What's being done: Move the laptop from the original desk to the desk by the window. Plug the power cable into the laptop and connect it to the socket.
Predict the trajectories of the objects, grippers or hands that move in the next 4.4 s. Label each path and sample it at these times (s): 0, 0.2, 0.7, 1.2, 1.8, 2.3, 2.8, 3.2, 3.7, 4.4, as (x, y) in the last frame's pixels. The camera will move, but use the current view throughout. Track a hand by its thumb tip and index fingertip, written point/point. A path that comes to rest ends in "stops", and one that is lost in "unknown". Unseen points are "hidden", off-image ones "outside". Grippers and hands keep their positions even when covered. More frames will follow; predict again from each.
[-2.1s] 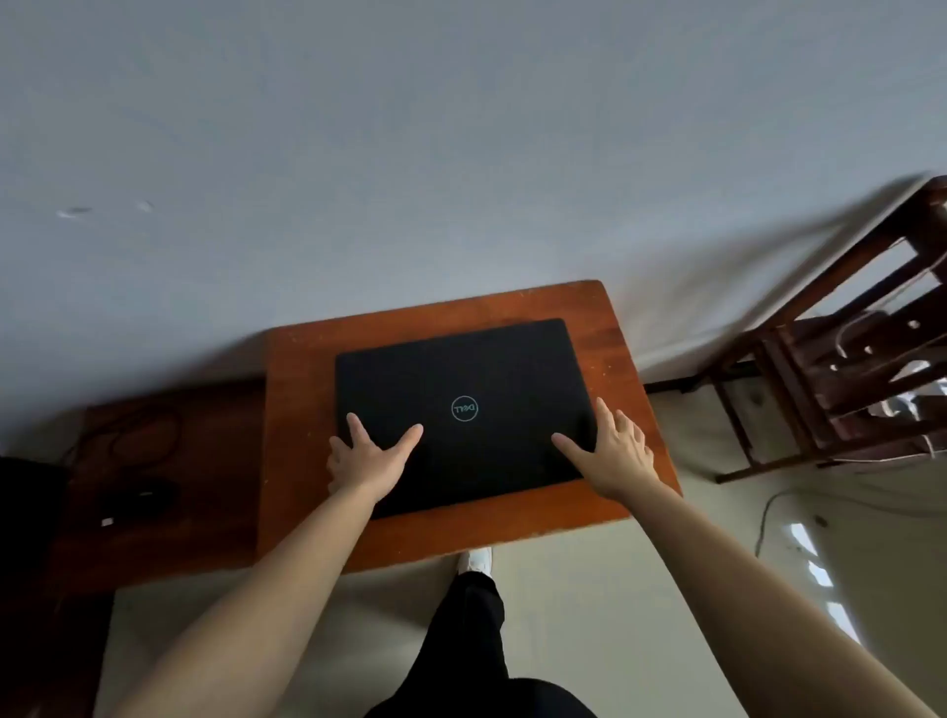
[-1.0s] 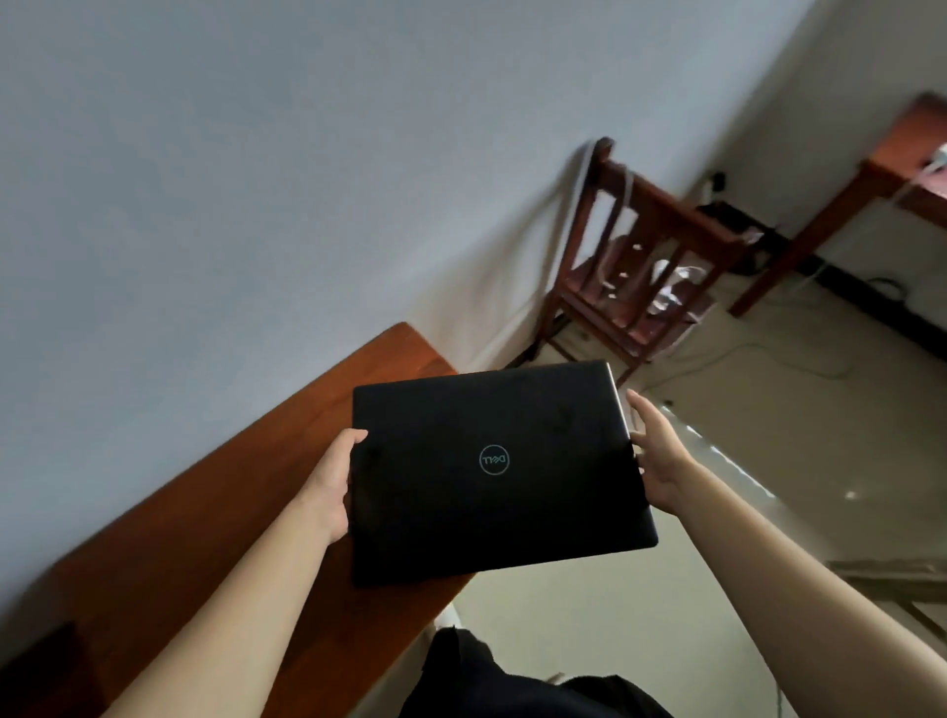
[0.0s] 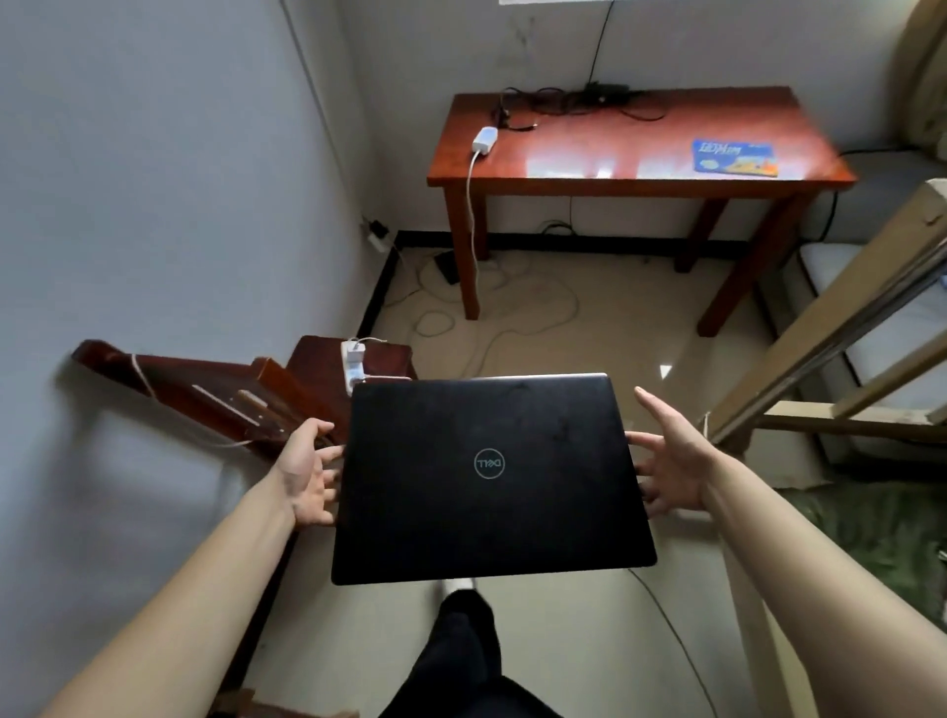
black Dell laptop: (490, 468) (513, 394) (576, 251) (635, 160) (619, 132) (616, 124) (616, 132) (612, 148) (615, 135) (618, 137)
left hand: (339, 428)/(366, 450) (387, 349)/(411, 376) (486, 198)/(499, 227) (564, 109)/(570, 141) (566, 89)/(565, 122) (572, 89)/(576, 107) (574, 87)/(576, 116) (571, 94)/(561, 131) (583, 86)/(570, 117) (555, 88)/(539, 83)
right hand: (630, 389)/(608, 437) (636, 325)/(617, 373) (686, 196)/(666, 241) (723, 106)/(699, 148) (683, 83)/(672, 110) (672, 86)/(663, 92) (669, 86)/(663, 110) (673, 107)/(672, 140) (676, 100)/(671, 120) (605, 90)/(611, 83)

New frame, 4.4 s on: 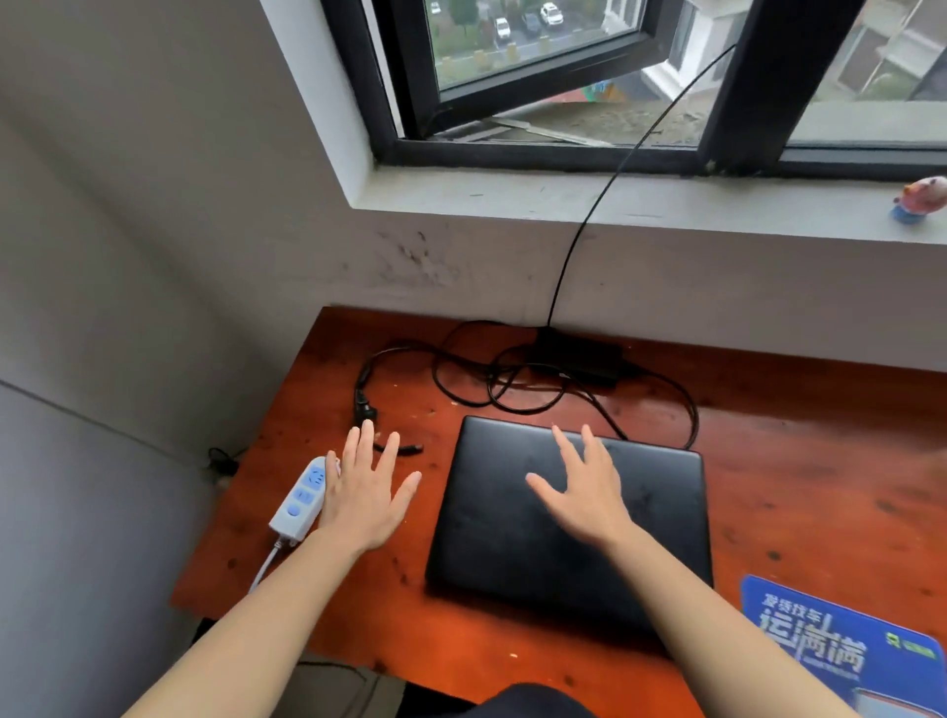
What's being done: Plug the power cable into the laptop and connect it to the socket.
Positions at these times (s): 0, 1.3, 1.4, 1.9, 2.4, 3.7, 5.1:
black charger cable with barrel connector: (407, 450) (446, 434) (448, 432) (448, 429) (448, 428) (449, 429) hidden
black power cord with mains plug: (364, 412) (364, 412) (364, 412) (364, 412) (364, 412) (364, 412) (395, 410)
left hand: (413, 469)/(391, 429) (434, 436)/(445, 428) (435, 436)/(448, 428) (441, 431)/(444, 419) (442, 427)/(442, 430) (445, 432)/(447, 427) (321, 514)/(298, 495)
right hand: (531, 473)/(558, 425) (468, 472)/(514, 437) (468, 470)/(513, 436) (469, 470)/(514, 436) (469, 471)/(514, 437) (471, 473)/(515, 439) (398, 395)/(388, 397)

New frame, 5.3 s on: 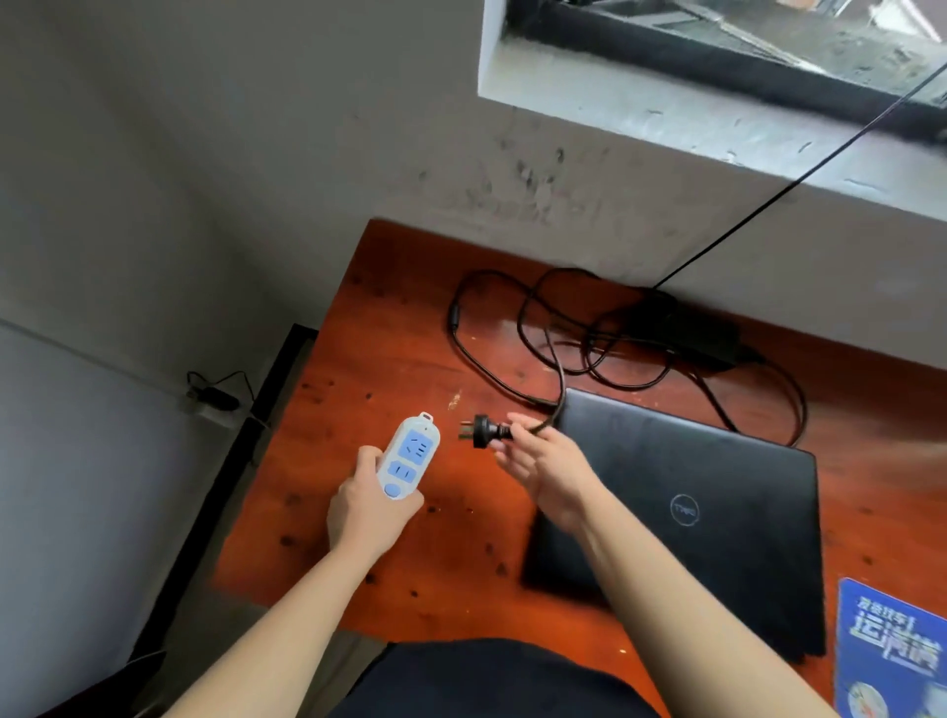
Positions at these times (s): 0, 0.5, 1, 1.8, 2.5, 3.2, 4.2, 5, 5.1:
black power cord with mains plug: (484, 431) (480, 468) (497, 473) (493, 480) (489, 472) (470, 462) (474, 451) (461, 481) (459, 483)
white and blue power strip: (404, 462) (429, 472) (442, 475) (446, 502) (446, 496) (440, 486) (445, 479) (431, 494) (431, 497)
left hand: (418, 490)/(384, 468) (449, 493)/(415, 460) (455, 494)/(418, 436) (417, 463)/(460, 474) (427, 454)/(465, 485) (435, 444)/(449, 469) (448, 426)/(460, 462) (463, 470)/(431, 471) (470, 478)/(428, 467)
right hand: (513, 429)/(505, 419) (507, 476)/(505, 465) (512, 490)/(535, 484) (512, 499)/(534, 492) (506, 492)/(528, 492) (491, 473)/(501, 483) (494, 462)/(503, 475) (516, 478)/(512, 479) (515, 488)/(513, 490)

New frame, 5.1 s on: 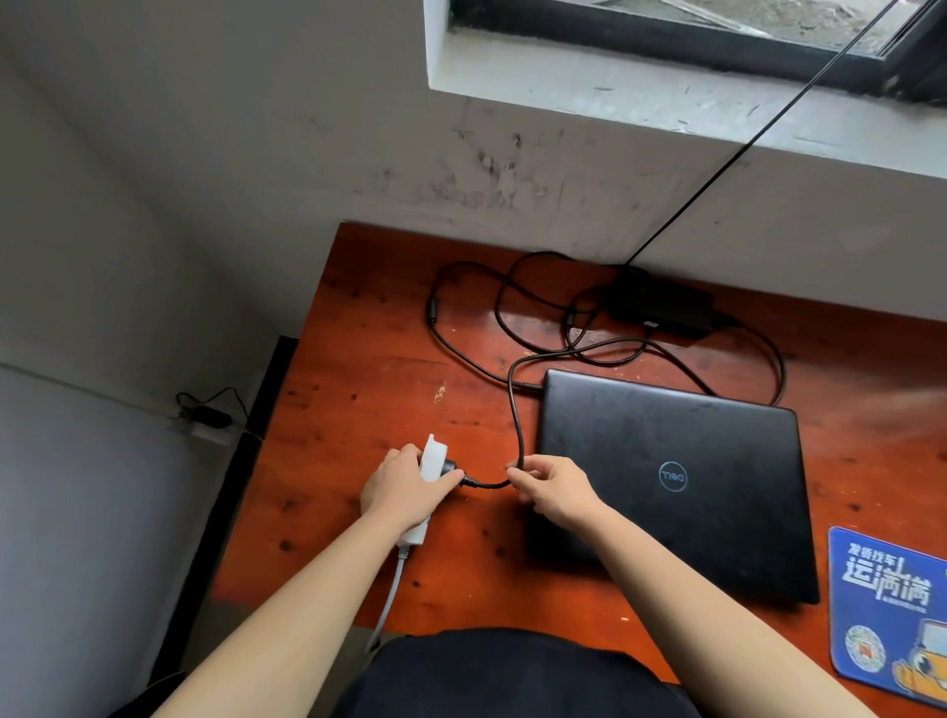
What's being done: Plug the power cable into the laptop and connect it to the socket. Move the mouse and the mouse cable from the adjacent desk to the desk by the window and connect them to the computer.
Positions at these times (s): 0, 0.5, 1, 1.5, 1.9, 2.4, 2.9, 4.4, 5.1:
black power cord with mains plug: (451, 472) (436, 446) stops
white and blue power strip: (423, 489) (411, 456) (408, 482) stops
left hand: (460, 466)/(419, 460) (438, 431)/(399, 431) (468, 408)/(427, 365) outside unknown
right hand: (506, 471)/(503, 473) (521, 480)/(517, 476) (583, 439)/(594, 398) (481, 616)/(471, 492) unknown

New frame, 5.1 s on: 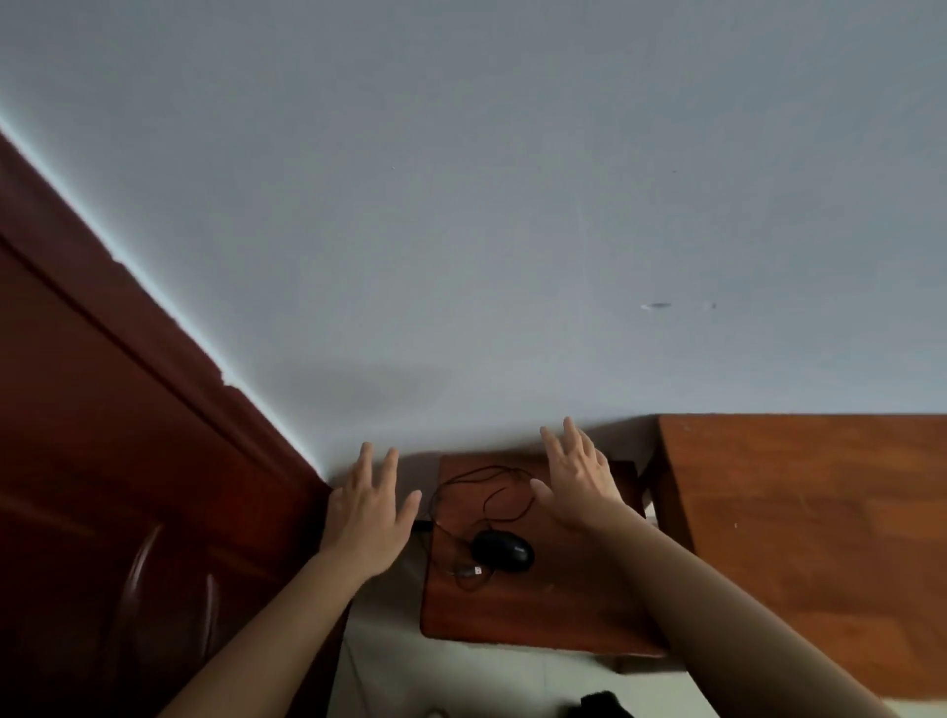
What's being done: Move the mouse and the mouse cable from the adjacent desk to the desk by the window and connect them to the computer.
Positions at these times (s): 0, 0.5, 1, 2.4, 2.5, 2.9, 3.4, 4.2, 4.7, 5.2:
black wired mouse: (502, 551) (502, 551) (496, 550) outside outside hidden hidden hidden hidden hidden
thin black mouse cable with USB plug: (471, 570) (471, 570) (463, 576) outside outside outside hidden hidden hidden hidden
left hand: (417, 485)/(390, 442) (439, 532)/(416, 505) (430, 555)/(422, 553) outside outside unknown
right hand: (532, 477)/(549, 424) (516, 549)/(528, 501) (503, 568)/(489, 529) outside outside unknown

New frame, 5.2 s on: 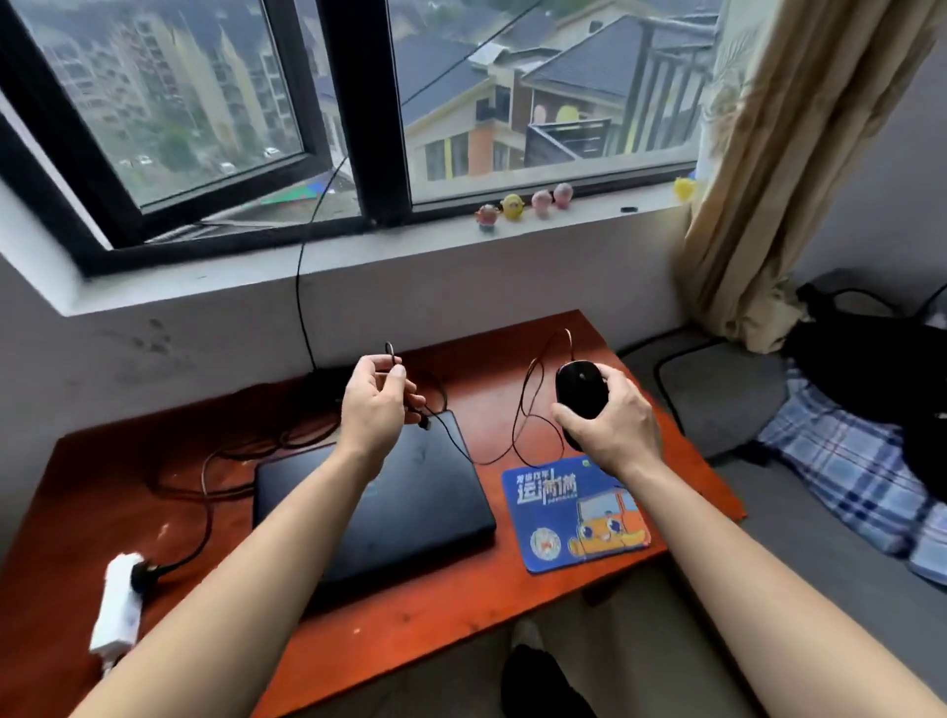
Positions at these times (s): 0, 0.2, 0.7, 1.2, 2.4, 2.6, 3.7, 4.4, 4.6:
black wired mouse: (582, 395) (567, 335) (548, 376) (560, 491) (566, 500) stops
thin black mouse cable with USB plug: (422, 419) (442, 363) (447, 418) (418, 468) (339, 503) (313, 514) (268, 514) (232, 509) (229, 508)
left hand: (394, 367)/(400, 366) (408, 320)/(411, 319) (430, 384)/(431, 382) (417, 466)/(419, 465) (286, 483)/(297, 475) (264, 501)/(272, 494) (239, 528)/(243, 504) (238, 520)/(243, 527) (234, 519)/(241, 525)
right hand: (554, 406)/(586, 373) (546, 342)/(572, 318) (531, 380)/(552, 364) (542, 489)/(573, 474) (354, 497)/(350, 510) (327, 512)/(326, 523) (282, 513)/(277, 520) (329, 511)/(328, 502) (331, 506)/(332, 496)

